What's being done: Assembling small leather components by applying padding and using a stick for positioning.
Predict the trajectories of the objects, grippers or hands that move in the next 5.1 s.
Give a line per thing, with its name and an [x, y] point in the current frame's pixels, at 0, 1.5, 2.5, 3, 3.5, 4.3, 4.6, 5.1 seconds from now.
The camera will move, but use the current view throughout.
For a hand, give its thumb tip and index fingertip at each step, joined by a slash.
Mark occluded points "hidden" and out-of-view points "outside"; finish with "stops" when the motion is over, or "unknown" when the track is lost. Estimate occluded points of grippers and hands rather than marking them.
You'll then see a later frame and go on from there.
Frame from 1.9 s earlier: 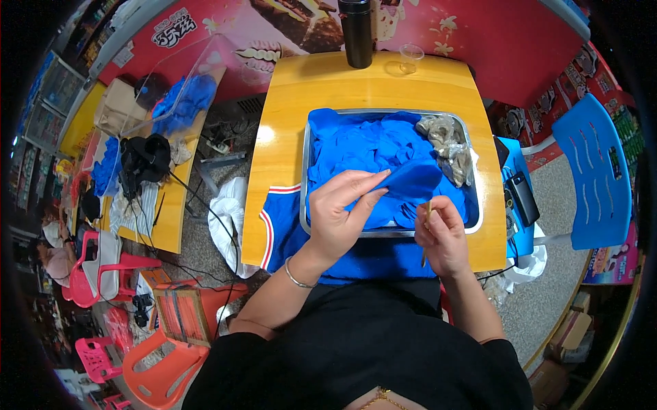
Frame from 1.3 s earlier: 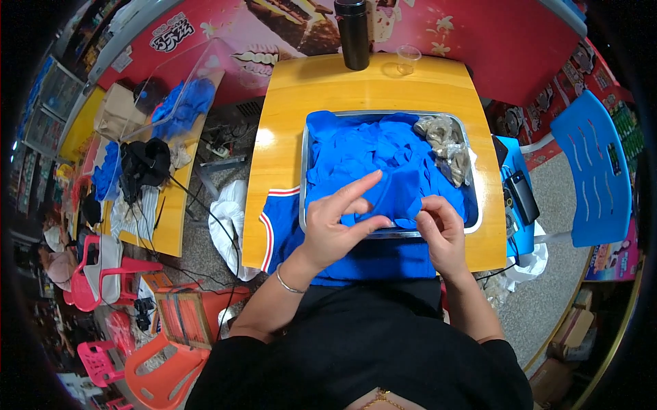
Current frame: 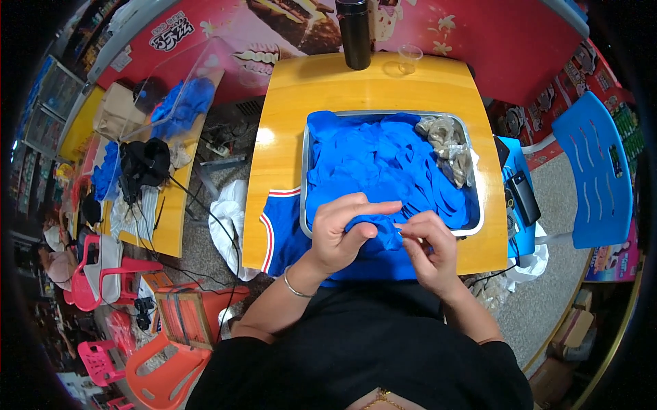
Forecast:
blue fabric piece: [380, 232] [370, 231] [369, 222] [377, 214] [376, 221] [380, 228] [377, 228] [373, 228]
thin wooden stick: [398, 231] [392, 231] [397, 213] [405, 232] [398, 234] [398, 231] [398, 230] [393, 230]
left hand: [385, 238]/[396, 206] [380, 235]/[384, 205] [375, 179]/[401, 187] [363, 204]/[386, 178] [388, 217]/[397, 196] [392, 229]/[410, 207] [376, 227]/[398, 199] [375, 225]/[398, 195]
right hand: [405, 237]/[400, 226] [398, 240]/[395, 227] [412, 224]/[402, 218] [409, 235]/[407, 230] [400, 236]/[397, 229] [404, 237]/[396, 233] [399, 232]/[398, 221] [395, 234]/[391, 229]

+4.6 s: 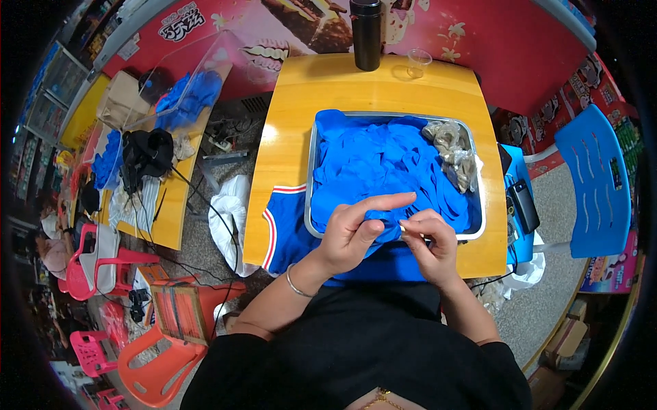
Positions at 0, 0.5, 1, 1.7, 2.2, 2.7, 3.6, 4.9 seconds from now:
blue fabric piece: [384, 228] [380, 227] [378, 242] [382, 236] [379, 233] [379, 232] [378, 244] [379, 255]
left hand: [387, 225]/[407, 200] [386, 224]/[407, 196] [384, 246]/[416, 221] [379, 212]/[400, 195] [379, 212]/[401, 198] [389, 218]/[395, 198] [388, 223]/[396, 206] [395, 225]/[394, 224]
right hand: [405, 232]/[404, 222] [401, 235]/[396, 230] [399, 242]/[400, 234] [401, 237]/[406, 225] [402, 238]/[402, 228] [400, 238]/[407, 226] [399, 245]/[404, 234] [401, 248]/[401, 239]

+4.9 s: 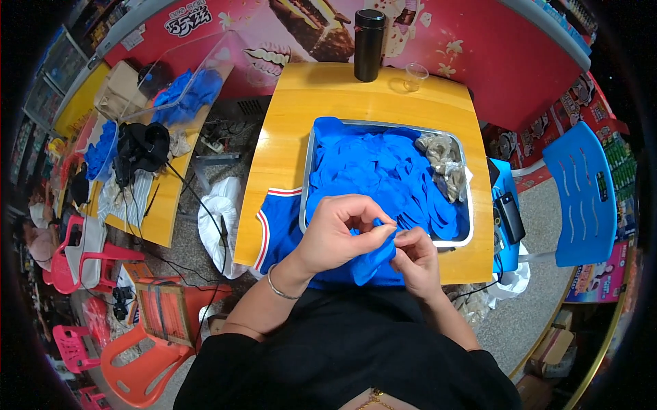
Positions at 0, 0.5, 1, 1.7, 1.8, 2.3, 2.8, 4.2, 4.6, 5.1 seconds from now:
blue fabric piece: [374, 256] [375, 235] [381, 233] [390, 238] [391, 239] [393, 245] [390, 242] [392, 245] [386, 257] [373, 233]
left hand: [391, 227]/[390, 226] [366, 202]/[388, 212] [389, 218]/[395, 205] [389, 216]/[398, 206] [390, 217]/[397, 207] [398, 249]/[405, 234] [398, 240]/[403, 235] [399, 249]/[412, 229] [393, 259]/[412, 249] [376, 218]/[388, 207]
right hand: [394, 251]/[394, 242] [397, 243]/[399, 231] [403, 240]/[405, 235] [405, 241]/[408, 230] [403, 241]/[407, 231] [400, 245]/[406, 238] [400, 252]/[402, 245] [395, 251]/[405, 244] [395, 252]/[404, 250] [392, 247]/[392, 240]

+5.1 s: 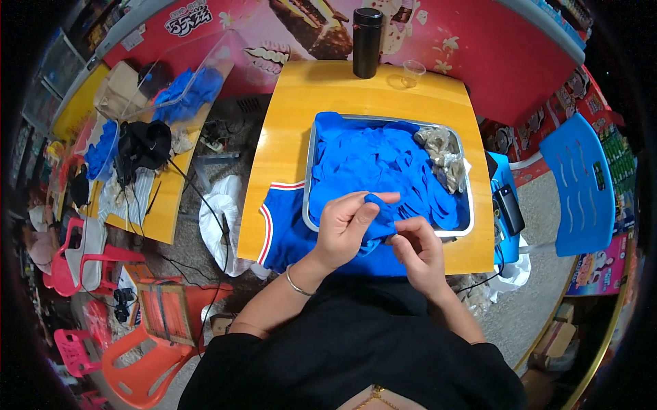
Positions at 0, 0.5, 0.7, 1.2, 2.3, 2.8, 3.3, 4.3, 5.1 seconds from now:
left hand: [381, 204]/[392, 194] [376, 187]/[386, 178] [379, 187]/[390, 186] [359, 178]/[380, 185] [387, 209]/[381, 198] [387, 211]/[380, 202] [393, 217]/[386, 206] [388, 206]/[389, 192] [381, 214]/[374, 212]

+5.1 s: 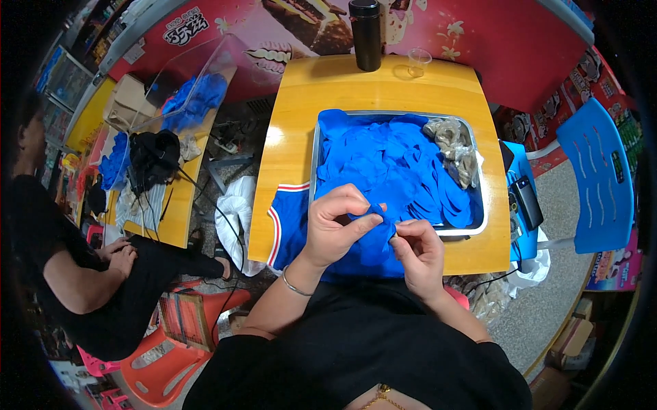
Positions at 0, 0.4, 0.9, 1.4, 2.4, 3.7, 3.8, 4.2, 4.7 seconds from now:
blue fabric piece: [378, 234] [374, 234] [373, 243] [370, 246] [372, 239] [380, 222] [383, 211] [365, 201] hidden
thin wooden stick: [395, 237] [393, 238] hidden hidden hidden [410, 189] [414, 185] hidden hidden
left hand: [382, 218]/[373, 216] [384, 219]/[386, 205] [377, 225]/[381, 214] [371, 224]/[372, 219] [372, 218]/[361, 217] [362, 205]/[361, 196] [358, 203]/[357, 194] [332, 206]/[320, 186] [335, 222]/[324, 208]
right hand: [396, 237]/[398, 229] [397, 240]/[400, 230] [396, 241]/[400, 231] [389, 248]/[390, 240] [393, 240]/[392, 235] [403, 209]/[407, 207] [408, 204]/[411, 197] [454, 150]/[445, 148] [464, 151]/[451, 143]

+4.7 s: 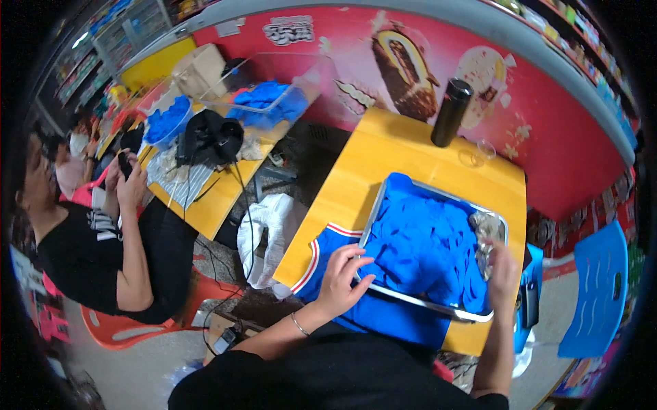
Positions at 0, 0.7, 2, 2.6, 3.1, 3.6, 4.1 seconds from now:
small plastic bag of beige padding: hidden hidden [488, 266] [449, 276] [436, 271] [428, 281] [394, 270]
left hand: [375, 273]/[372, 258] [378, 274]/[379, 267] [374, 268]/[374, 257] [444, 284]/[445, 258] [431, 273]/[433, 246] [422, 274]/[426, 263] [392, 245]/[398, 248]
right hand: [504, 250]/[495, 239] [475, 254]/[479, 235] [496, 269]/[504, 261] [459, 274]/[465, 264] [457, 264]/[457, 245] [450, 261]/[446, 263] [443, 266]/[450, 261]

